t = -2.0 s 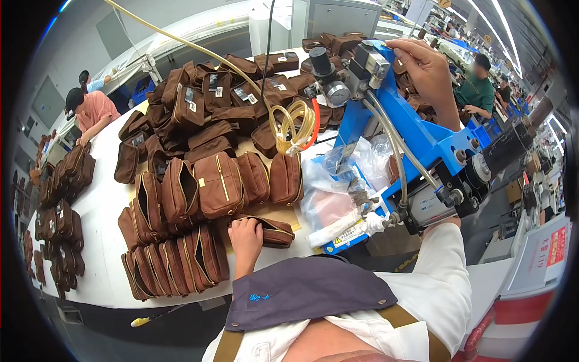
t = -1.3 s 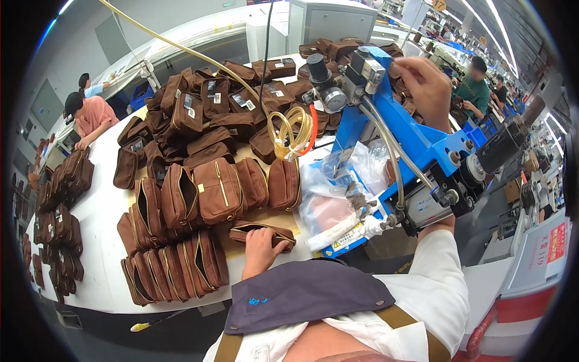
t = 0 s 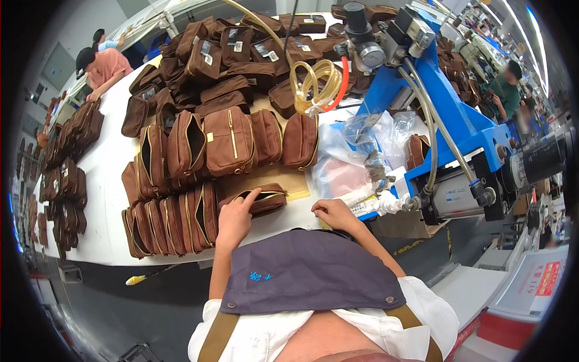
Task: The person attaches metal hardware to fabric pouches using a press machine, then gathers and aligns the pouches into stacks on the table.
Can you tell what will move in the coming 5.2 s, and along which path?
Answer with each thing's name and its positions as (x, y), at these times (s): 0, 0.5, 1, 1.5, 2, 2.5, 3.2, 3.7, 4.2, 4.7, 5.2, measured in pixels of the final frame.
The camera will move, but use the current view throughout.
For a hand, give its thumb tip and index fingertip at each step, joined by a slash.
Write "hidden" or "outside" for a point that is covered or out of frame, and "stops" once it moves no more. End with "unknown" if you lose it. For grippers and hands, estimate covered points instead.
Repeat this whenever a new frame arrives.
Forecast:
brown zippered pouch: (257, 200) (257, 201) (267, 191) (266, 202) (266, 202) (266, 202) (266, 201) (313, 244) (366, 249) (388, 236) (392, 222)
left hand: (249, 217)/(256, 191) (277, 239)/(282, 217) (300, 213)/(300, 200) (297, 218)/(305, 212) (304, 215)/(301, 214) (299, 216)/(301, 215) (300, 216)/(300, 215) (318, 224)/(318, 220) (376, 231)/(379, 226) (391, 220)/(387, 215) (396, 194)/(392, 195)
right hand: (317, 213)/(315, 210) (307, 221)/(304, 219) (304, 221)/(302, 218) (306, 216)/(304, 214) (308, 215)/(307, 214) (303, 215)/(307, 210) (305, 213)/(308, 209) (327, 225)/(319, 195) (376, 237)/(378, 232) (390, 233)/(395, 214) (401, 207)/(402, 195)

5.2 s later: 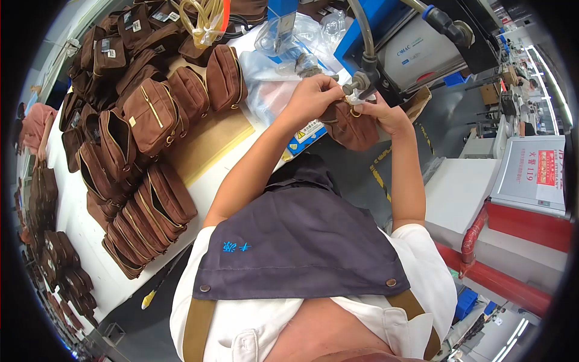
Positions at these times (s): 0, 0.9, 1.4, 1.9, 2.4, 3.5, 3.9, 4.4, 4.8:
brown zippered pouch: (351, 125) (345, 129) (345, 131) (374, 140) hidden hidden hidden hidden hidden
brown zippered pouch: (225, 77) (225, 77) (225, 77) (223, 65) (217, 77) (227, 160) (229, 158) (232, 152) (232, 150)
left hand: (343, 91)/(339, 94) (345, 91)/(338, 98) (341, 91)/(335, 96) (243, 68)/(234, 61) (225, 88)/(213, 82) (197, 166)/(195, 156) (195, 162)/(192, 153) (209, 145)/(208, 142) (209, 142)/(208, 141)
right hand: (355, 105)/(352, 92) (356, 108)/(348, 92) (343, 115)/(345, 91) (398, 129)/(399, 107) (419, 69)/(431, 55) (305, 108)/(301, 97) (308, 118)/(311, 113) (321, 100)/(322, 96) (321, 99)/(323, 96)

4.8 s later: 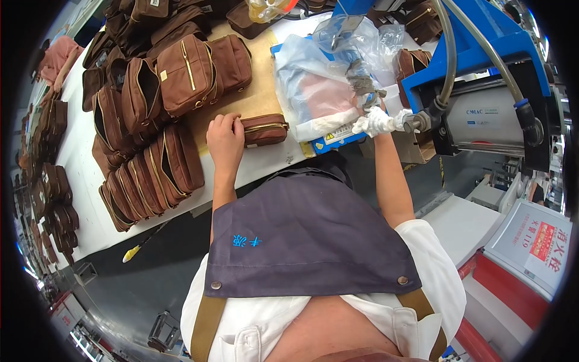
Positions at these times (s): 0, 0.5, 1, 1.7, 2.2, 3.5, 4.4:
left hand: (237, 119)/(237, 117) (238, 118)/(238, 116) (241, 104)/(241, 103) (240, 102)/(239, 100) (240, 101)/(239, 100) (243, 112)/(241, 108) (298, 136)/(294, 125)
right hand: (358, 106)/(361, 103) (365, 99)/(366, 96) (434, 55)/(429, 48) unknown

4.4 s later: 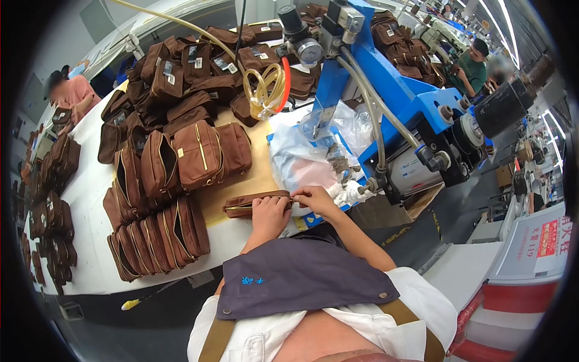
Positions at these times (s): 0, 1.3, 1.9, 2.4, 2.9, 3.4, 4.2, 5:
brown zippered pouch: (256, 205) (248, 212) (248, 211) (247, 212) (242, 212) (246, 213) stops
left hand: (291, 211)/(287, 202) (284, 209)/(281, 209) (283, 208)/(281, 208) (282, 209)/(281, 207) (277, 211)/(276, 211) (278, 214)/(277, 210) (279, 214)/(278, 205) (283, 219)/(283, 209)
right hand: (295, 197)/(292, 196) (289, 209)/(292, 205) (285, 213)/(288, 210) (286, 208)/(289, 204) (285, 209)/(288, 205) (281, 211)/(286, 206) (289, 208)/(292, 204) (287, 212)/(290, 208)

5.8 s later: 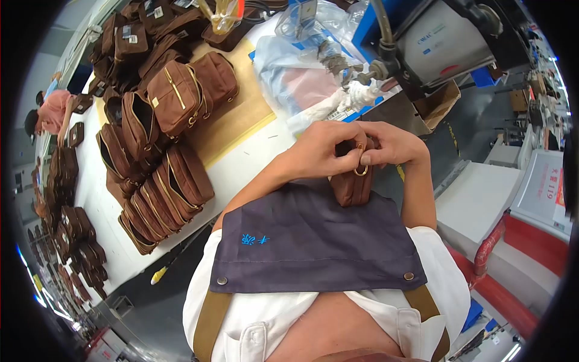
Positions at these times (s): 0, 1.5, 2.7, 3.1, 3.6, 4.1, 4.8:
brown zippered pouch: (352, 176) (369, 118) (383, 113) (448, 112) (424, 68) hidden hidden
left hand: (355, 154)/(356, 150) (364, 85)/(362, 82) (366, 102)/(361, 90) (287, 112)/(286, 111) (262, 139)/(261, 134) (216, 92)/(201, 80) (287, 102)/(272, 87)
right hand: (358, 163)/(344, 138) (379, 105)/(372, 80) (395, 127)/(403, 101) (462, 108)/(467, 96) (427, 68)/(438, 62) (373, 97)/(379, 87) (344, 81)/(344, 74)

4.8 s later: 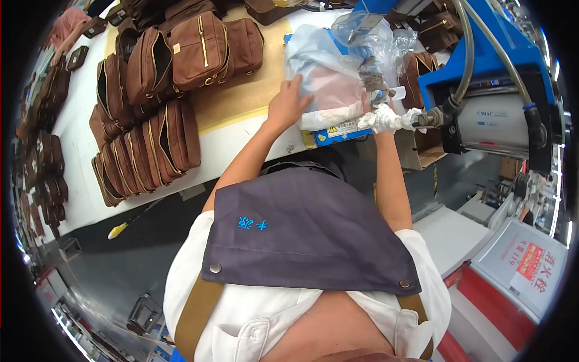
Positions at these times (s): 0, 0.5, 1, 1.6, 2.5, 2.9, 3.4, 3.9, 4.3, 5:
brown pouch with front zipper: (200, 51) (200, 51) (200, 51) (200, 51) (197, 48) (200, 48) (191, 53) (238, 107) (251, 101) (229, 94)
translucent white plastic bag: (326, 77) (324, 69) (320, 58) (318, 62) stops
left hand: (308, 97)/(298, 77) (294, 78)/(293, 64) (293, 58)/(291, 44) (313, 104)/(318, 98) (228, 63)/(219, 46) (225, 65)/(216, 49) (161, 72)/(156, 58) (201, 108)/(202, 105) (231, 96)/(227, 89) (227, 106)/(223, 95)
right hand: (366, 96)/(368, 90) (372, 84)/(374, 79) (367, 74)/(370, 69) (373, 89)/(379, 85) (382, 75)/(385, 73) (370, 77)/(374, 75) (425, 78)/(420, 75) (489, 12)/outside unknown

